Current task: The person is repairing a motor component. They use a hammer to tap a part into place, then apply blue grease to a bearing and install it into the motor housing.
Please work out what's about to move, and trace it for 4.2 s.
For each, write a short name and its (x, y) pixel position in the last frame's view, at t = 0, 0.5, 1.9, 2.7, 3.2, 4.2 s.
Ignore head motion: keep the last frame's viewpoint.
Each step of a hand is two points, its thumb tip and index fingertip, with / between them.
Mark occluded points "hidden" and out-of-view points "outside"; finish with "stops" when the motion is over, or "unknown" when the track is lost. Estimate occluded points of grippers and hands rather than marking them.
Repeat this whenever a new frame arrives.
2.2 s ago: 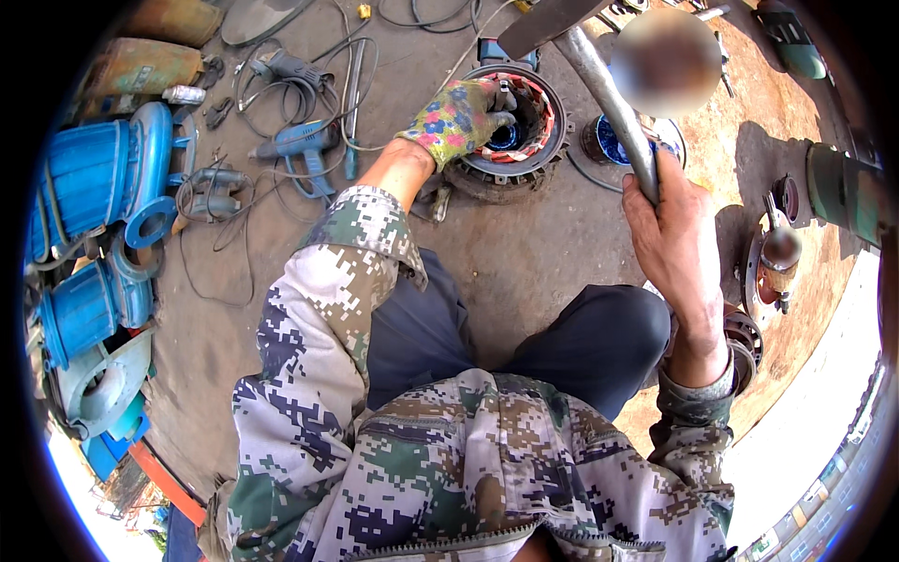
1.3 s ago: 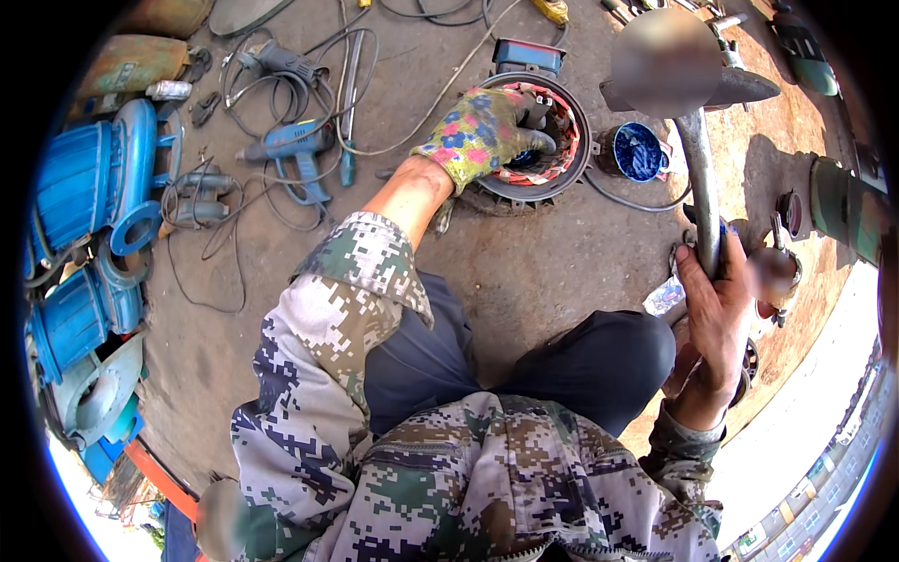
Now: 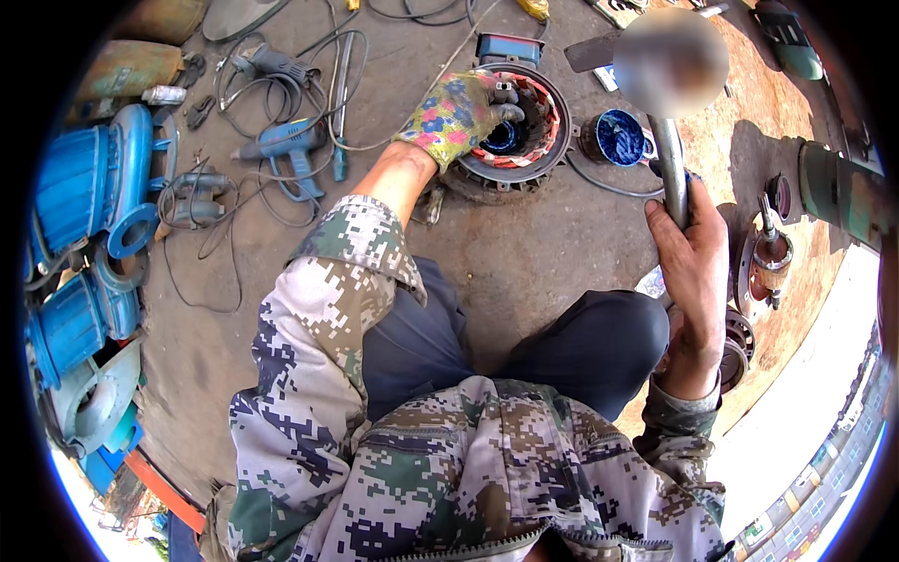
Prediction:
metal-handled hammer: (666, 140) (591, 94) (601, 115) (595, 106) (702, 220) (605, 233)
flat steel punch bar: (503, 96) (517, 93) (519, 104) (498, 97) (427, 25) (383, 231)
left hand: (513, 114)/(509, 99) (519, 108)/(511, 96) (527, 124)/(526, 112) (505, 115)/(500, 99) (464, 26)/(464, 34) (347, 183)/(331, 175)
right hand: (654, 204)/(659, 192) (638, 183)/(645, 164) (635, 217)/(647, 214) (630, 209)/(639, 194) (709, 280)/(726, 238) (663, 207)/(667, 181)

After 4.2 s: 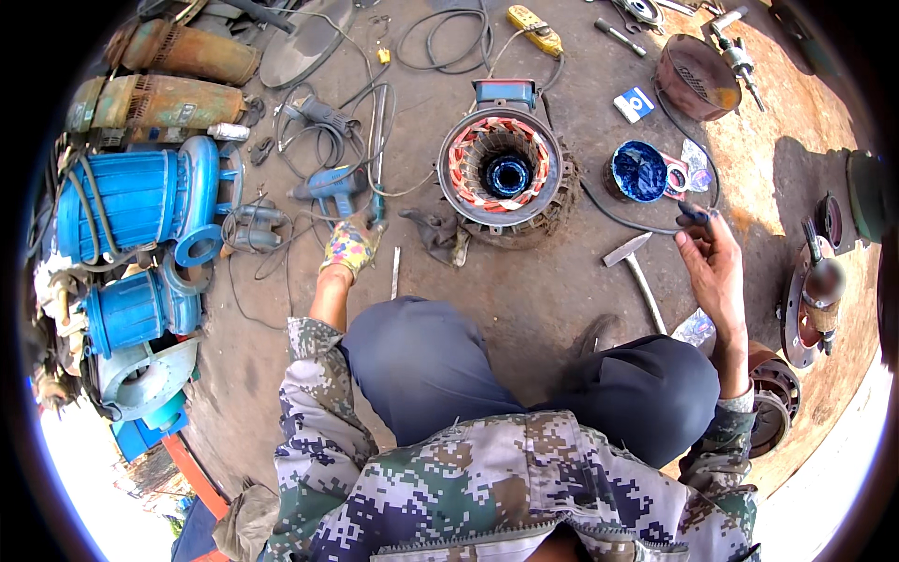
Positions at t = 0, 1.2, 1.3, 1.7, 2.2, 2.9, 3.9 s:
left hand: (386, 222)/(374, 215) (383, 164)/(436, 169) (400, 149)/(452, 148) (442, 143)/(486, 133) (518, 170)/(523, 169) (490, 177)/(484, 175) (515, 161)/(523, 160)
right hand: (682, 239)/(686, 209) (565, 326)/(552, 315) (578, 314)/(567, 303) (600, 315)/(589, 301) (608, 311)/(599, 300) (604, 299)/(603, 293) (611, 300)/(606, 293)

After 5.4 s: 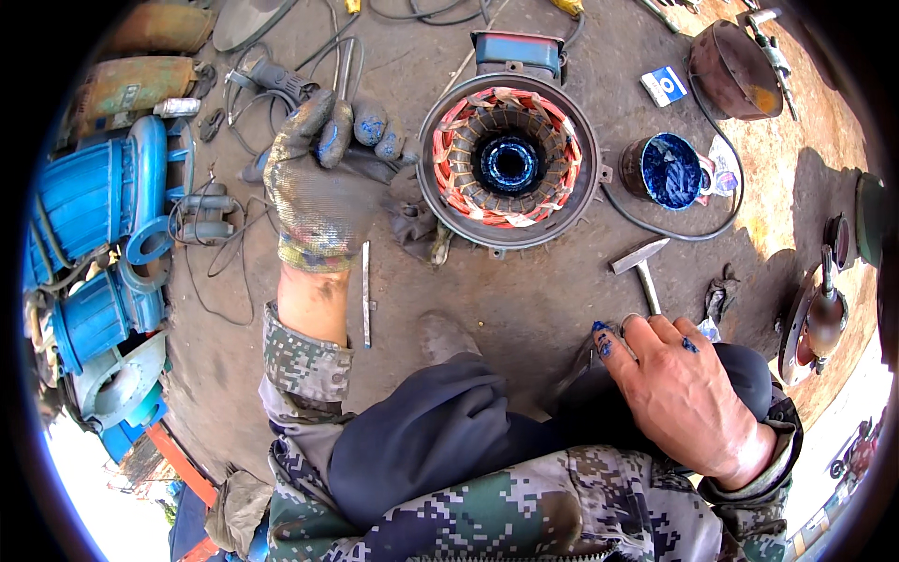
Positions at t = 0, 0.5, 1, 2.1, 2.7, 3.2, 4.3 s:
left hand: (315, 95)/(321, 155) (353, 96)/(371, 138) (245, 157)/(257, 156) (313, 197)/(338, 191) (310, 191)/(327, 178) (281, 197)/(282, 191) (604, 314)/(601, 294)
right hand: (633, 368)/(624, 351) (642, 362)/(632, 344) (638, 344)/(619, 314) (713, 196)/(703, 162) (773, 86)/(767, 75) (728, 193)/(730, 166) (738, 297)/(742, 255)

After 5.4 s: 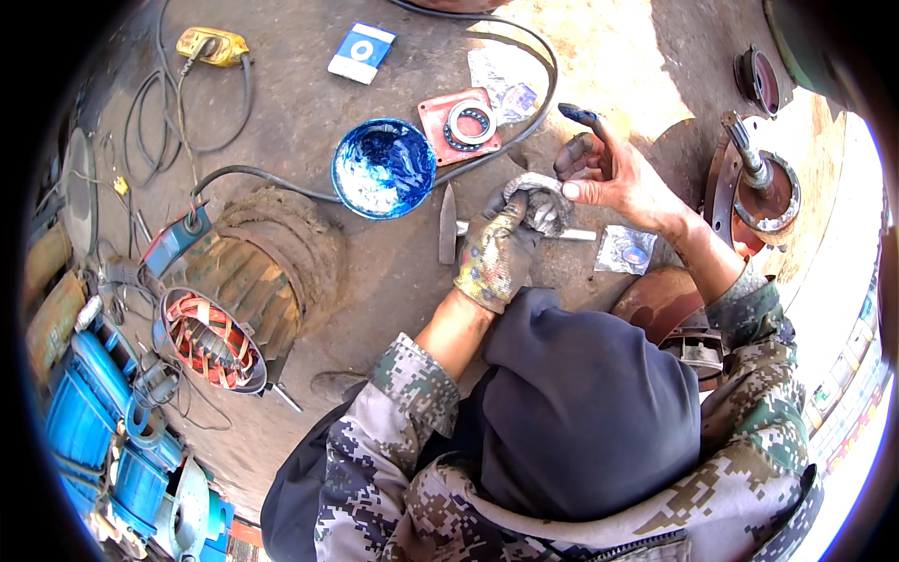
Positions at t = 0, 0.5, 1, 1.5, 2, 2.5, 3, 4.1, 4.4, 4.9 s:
dirty grey rag: (539, 201) (528, 202) (537, 202) (538, 185) (531, 197) (514, 214) (505, 210) (513, 205) (530, 223) (542, 230)
steel bearing race ring: (471, 122) (471, 122) (471, 122) (471, 122) (471, 122) (474, 125) (483, 132) (504, 183) (522, 195) (539, 214)
left hand: (521, 193)/(543, 182) (502, 188)/(528, 170) (513, 196)/(538, 180) (538, 197)/(540, 165) (530, 193)/(536, 173) (495, 208)/(495, 184) (494, 210)/(499, 188) (501, 193)/(499, 180) (511, 203)/(513, 199) (530, 228)/(525, 220)
right hand: (566, 181)/(563, 116) (569, 183)/(576, 113) (578, 173)/(578, 118) (590, 212)/(560, 185) (592, 245)/(550, 226) (508, 144)/(477, 116) (503, 149)/(478, 110) (525, 173)/(507, 142) (539, 170)/(521, 157) (543, 200)/(524, 189)

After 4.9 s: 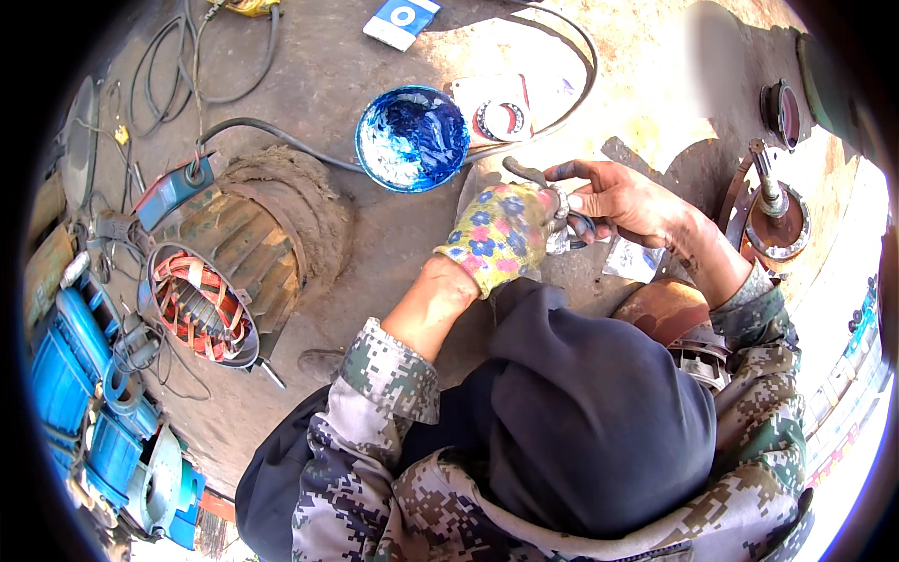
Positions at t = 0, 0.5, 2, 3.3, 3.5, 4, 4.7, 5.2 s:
dirty grey rag: (559, 225) (563, 223) (534, 203) (530, 242) (546, 221) (539, 221) (539, 223) (540, 207)
steel bearing race ring: (560, 208) (558, 209) (510, 228) (516, 253) (518, 216) (516, 222) stops
left hand: (549, 221)/(544, 212) (543, 225)/(529, 219) (506, 231)/(516, 201) (490, 239)/(497, 216) (520, 214)/(512, 195) (512, 219)/(504, 200) (518, 224)/(505, 209) (480, 180)/(528, 178)
right hand: (568, 194)/(547, 180) (561, 209)/(543, 181) (545, 193)/(549, 187) (523, 234)/(531, 222) (543, 216)/(554, 200) (533, 219)/(542, 204) (532, 225)/(543, 206) (535, 205)/(538, 188)

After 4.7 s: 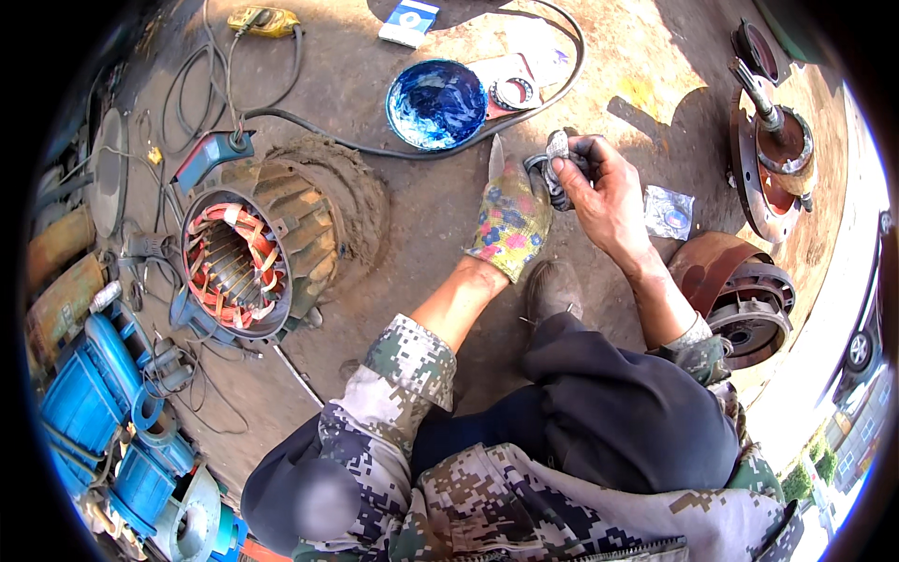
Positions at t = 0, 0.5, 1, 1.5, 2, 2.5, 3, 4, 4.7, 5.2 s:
dirty grey rag: (562, 166) (559, 144) (563, 131) (559, 150) (599, 120) (583, 164) (565, 209) stops
steel bearing race ring: (542, 176) (535, 161) (549, 144) (554, 159) (543, 144) (511, 138) (514, 169) (508, 179) (515, 168) (524, 163)
steel bearing race ring: (514, 91) (514, 91) (514, 91) (514, 91) (514, 91) (514, 91) (514, 91) (511, 90) (520, 162) (525, 159)
left hand: (544, 180)/(529, 171) (497, 121)/(541, 119) (521, 131)/(555, 115) (535, 142)/(545, 128) (503, 120)/(533, 109) (478, 123)/(515, 110) (475, 142)/(506, 137) (473, 152)/(502, 148) (471, 147)/(516, 133) (473, 136)/(529, 124)
right hand: (556, 166)/(563, 150) (552, 139)/(553, 129) (562, 136)/(569, 115) (564, 136)/(572, 126) (610, 116)/(623, 93) (544, 164)/(538, 150) (582, 137)/(586, 120) (522, 117)/(524, 100) (546, 193)/(545, 154) (547, 188)/(543, 136)

